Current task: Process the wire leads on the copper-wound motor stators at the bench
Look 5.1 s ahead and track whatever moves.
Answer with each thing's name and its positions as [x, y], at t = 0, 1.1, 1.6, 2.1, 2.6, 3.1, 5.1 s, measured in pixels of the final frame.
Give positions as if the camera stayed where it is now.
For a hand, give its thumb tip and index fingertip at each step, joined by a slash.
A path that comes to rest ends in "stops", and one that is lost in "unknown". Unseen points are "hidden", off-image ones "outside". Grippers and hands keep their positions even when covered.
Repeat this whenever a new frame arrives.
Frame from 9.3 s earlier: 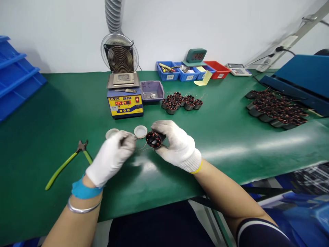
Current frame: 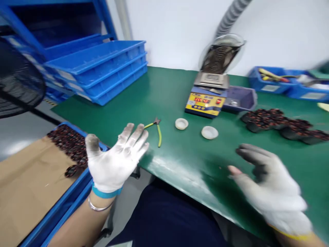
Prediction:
copper-wound motor stator: hidden hidden hidden [301, 162] [290, 160] [232, 160] [231, 160]
bunch of copper-wound motor stators: [263, 119] [263, 119] [250, 115] [254, 131] stops
left hand: [90, 135]/[131, 124] [227, 163]/[212, 178] unknown
right hand: [230, 163]/[237, 149] [281, 121]/[279, 121] [269, 105]/[278, 103] [270, 120]/[268, 117] [279, 162]/[287, 159] [217, 166]/[240, 135] [231, 146]/[235, 147]

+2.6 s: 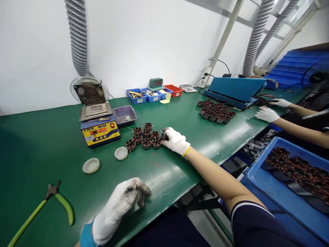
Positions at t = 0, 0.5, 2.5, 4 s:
copper-wound motor stator: [164, 137] [126, 178] [122, 182] [130, 165]
right hand: [163, 141]/[164, 137] [128, 188]/[120, 155] [114, 173]/[118, 170] [135, 171]/[129, 154]

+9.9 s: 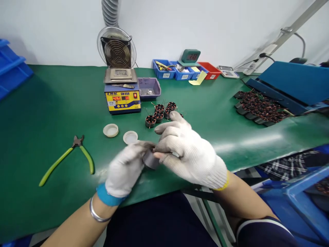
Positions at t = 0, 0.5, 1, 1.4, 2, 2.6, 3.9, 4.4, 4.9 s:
copper-wound motor stator: [151, 158] [153, 153] [155, 155] [158, 162] [163, 155] [149, 137] [135, 83] [123, 50] [124, 45]
left hand: [139, 142]/[137, 149] [152, 146]/[152, 138] [144, 141]/[145, 143] [153, 143]/[144, 152] [139, 142]/[133, 150] [177, 185]/[167, 183] [165, 161]/[151, 177] [162, 161]/[165, 165] [153, 142]/[155, 150]
right hand: [155, 151]/[158, 156] [180, 143]/[177, 150] [153, 160]/[153, 141] [156, 166]/[152, 148] [163, 161]/[160, 143] [149, 146]/[143, 130] [135, 84]/[123, 73] [121, 54]/[122, 49] [113, 41]/[122, 51]

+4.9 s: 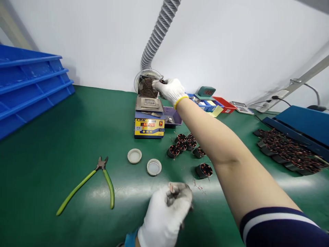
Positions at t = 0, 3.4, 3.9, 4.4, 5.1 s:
copper-wound motor stator: [204, 171] hidden hidden [222, 232] [205, 201]

